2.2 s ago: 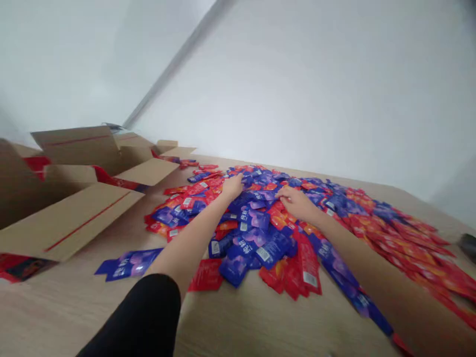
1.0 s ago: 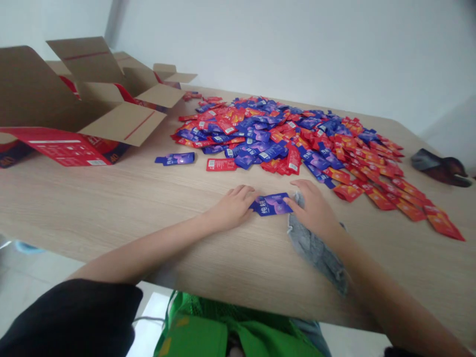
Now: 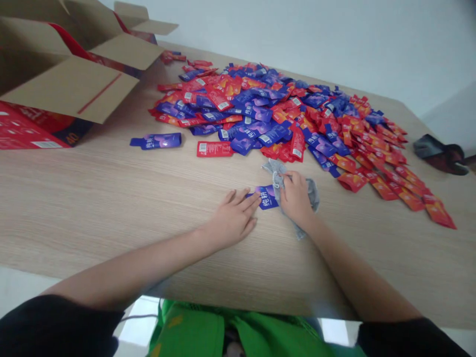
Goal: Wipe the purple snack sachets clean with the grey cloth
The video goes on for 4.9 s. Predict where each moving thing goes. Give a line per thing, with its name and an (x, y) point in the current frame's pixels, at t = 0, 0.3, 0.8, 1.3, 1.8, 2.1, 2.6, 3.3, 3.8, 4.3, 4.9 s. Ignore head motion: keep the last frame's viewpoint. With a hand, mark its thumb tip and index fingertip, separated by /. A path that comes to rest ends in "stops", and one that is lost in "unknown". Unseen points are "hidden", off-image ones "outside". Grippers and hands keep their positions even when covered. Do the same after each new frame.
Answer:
grey cloth: (296, 196) (303, 196) (295, 198) (277, 200) (307, 203) (282, 203) (286, 203) (284, 206) (293, 196) (307, 198) (301, 202)
purple snack sachet: (269, 196) (271, 198) (270, 200) (257, 205) (274, 205) (258, 207) (264, 206) (257, 206) (270, 203) stops
left hand: (256, 220)/(261, 201) (254, 223)/(263, 206) (252, 222)/(263, 206) (247, 225)/(261, 212) (246, 223)/(264, 210) (244, 224)/(262, 210) (246, 223)/(263, 210) (248, 222)/(264, 209) stops
right hand: (282, 187)/(278, 177) (296, 187)/(288, 174) (283, 190)/(275, 178) (265, 193)/(253, 183) (301, 194)/(292, 179) (266, 198)/(258, 186) (277, 193)/(266, 180) (270, 198)/(260, 187) (282, 186)/(274, 171) (298, 182)/(291, 170) (290, 192)/(281, 179)

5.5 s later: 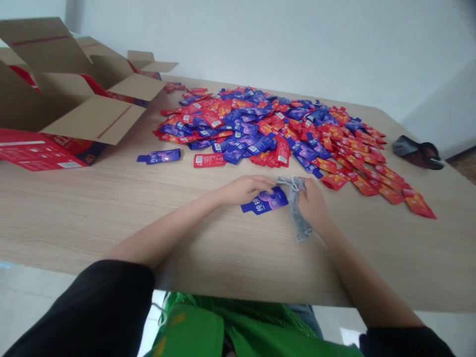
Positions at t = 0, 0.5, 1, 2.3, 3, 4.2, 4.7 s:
grey cloth: (300, 208) (307, 210) (301, 198) (282, 195) (289, 200) (290, 200) (276, 206)
purple snack sachet: (267, 201) (256, 180) (249, 184) (258, 194) (255, 193) (257, 213) (256, 205)
left hand: (257, 191)/(276, 198) (247, 196)/(241, 184) (250, 206)/(261, 199) (248, 206)/(261, 195) (252, 207)/(259, 194) (251, 211)/(269, 207) (253, 214)/(251, 204)
right hand: (301, 188)/(293, 181) (308, 188)/(303, 185) (303, 177)/(297, 172) (275, 190)/(267, 179) (283, 181)/(279, 178) (282, 184)/(276, 176) (267, 203)/(256, 193)

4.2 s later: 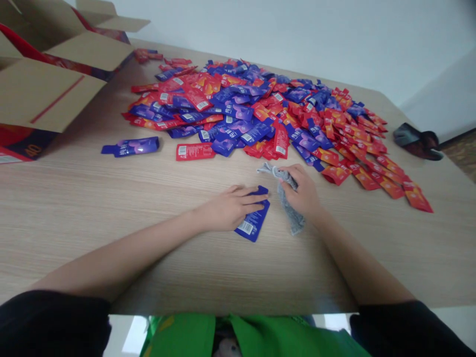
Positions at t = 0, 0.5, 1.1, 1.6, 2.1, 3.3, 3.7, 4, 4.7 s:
grey cloth: (291, 199) (275, 206) (265, 198) (302, 201) (275, 196) (285, 196) (276, 197) (298, 199) (304, 198)
purple snack sachet: (254, 215) (253, 205) (286, 200) (269, 198) (256, 199) (265, 199) (255, 200) (269, 199) (272, 197)
left hand: (247, 212)/(267, 208) (248, 216)/(247, 204) (246, 216)/(243, 207) (246, 217)/(249, 202) stops
right hand: (283, 180)/(276, 172) (264, 202)/(252, 191) (249, 192)/(239, 179) (296, 189)/(287, 175) (263, 188)/(259, 175) (285, 181)/(276, 167) (255, 192)/(255, 179) (289, 190)/(285, 177) (298, 190)/(292, 177)

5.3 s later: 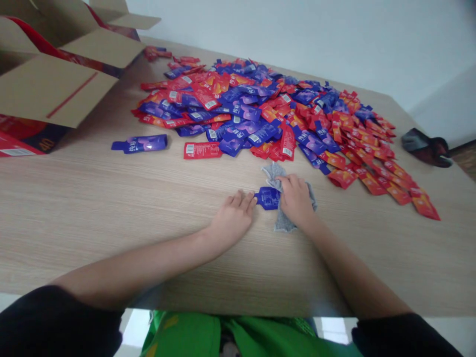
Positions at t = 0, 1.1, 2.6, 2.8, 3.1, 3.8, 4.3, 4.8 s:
grey cloth: (290, 199) (316, 222) (294, 187) (294, 187) (294, 187) (294, 187) (321, 217) (272, 206)
purple snack sachet: (271, 198) (278, 196) (243, 90) hidden hidden hidden hidden hidden
purple snack sachet: hidden hidden hidden (254, 96) (259, 84) (254, 202) (258, 206) (249, 208)
left hand: (247, 212)/(254, 200) (269, 200)/(262, 183) (226, 93)/(233, 84) (244, 94)/(250, 82) (250, 81)/(254, 80) (242, 203)/(247, 195) (241, 227)/(245, 206) (238, 230)/(243, 210)
right hand: (284, 192)/(276, 180) (304, 197)/(302, 191) (256, 96)/(250, 84) (263, 96)/(256, 92) (272, 85)/(264, 85) (265, 207)/(255, 199) (304, 203)/(297, 193) (250, 199)/(245, 187)

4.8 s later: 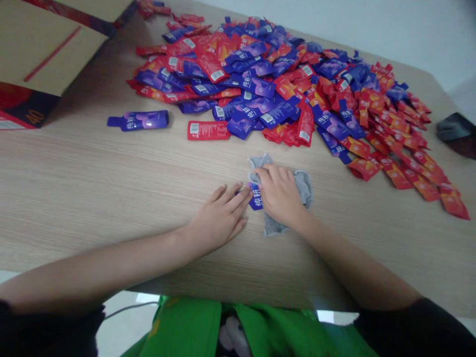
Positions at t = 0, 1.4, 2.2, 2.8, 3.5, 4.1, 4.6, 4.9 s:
grey cloth: (283, 195) (296, 194) (309, 191) (313, 187) (318, 196) (297, 208) (293, 204) (293, 204)
purple snack sachet: (257, 196) (267, 193) (274, 189) (276, 190) (270, 187) (255, 181) (250, 186) (251, 185)
left hand: (245, 219)/(251, 198) (251, 222)/(256, 195) (251, 221)/(258, 195) (251, 219)/(260, 194) (249, 212)/(250, 191) (258, 199)/(268, 188) (247, 196)/(255, 175) (249, 198)/(255, 175)
right hand: (259, 187)/(254, 173) (284, 181)/(278, 170) (300, 172)/(296, 163) (304, 170)/(300, 163) (317, 176)/(313, 170) (292, 186)/(291, 188) (282, 185)/(277, 177) (277, 190)/(275, 182)

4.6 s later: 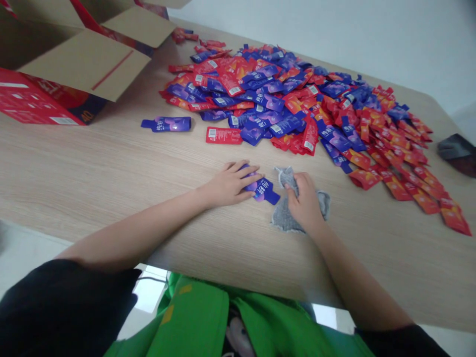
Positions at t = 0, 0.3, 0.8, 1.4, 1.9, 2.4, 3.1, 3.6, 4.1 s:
grey cloth: (296, 205) (297, 206) (302, 206) (304, 208) (292, 213) (302, 208) (296, 212) (277, 188) (295, 191)
purple snack sachet: (258, 185) (259, 185) (262, 181) (262, 197) (257, 202) (264, 209) (262, 195) (264, 191) (269, 190)
left hand: (255, 194)/(263, 176) (257, 196)/(263, 176) (262, 186)/(252, 180) (260, 206)/(262, 195) (255, 206)/(253, 191) (255, 210)/(265, 197) (253, 203)/(256, 189) (254, 217)/(256, 189) (259, 218)/(257, 189)
right hand: (286, 186)/(283, 179) (283, 191)/(281, 184) (310, 181)/(307, 180) (306, 186)/(310, 174) (282, 194)/(276, 186) (302, 184)/(301, 181) (276, 202)/(268, 192) (276, 171)/(272, 166) (282, 183)/(278, 171)

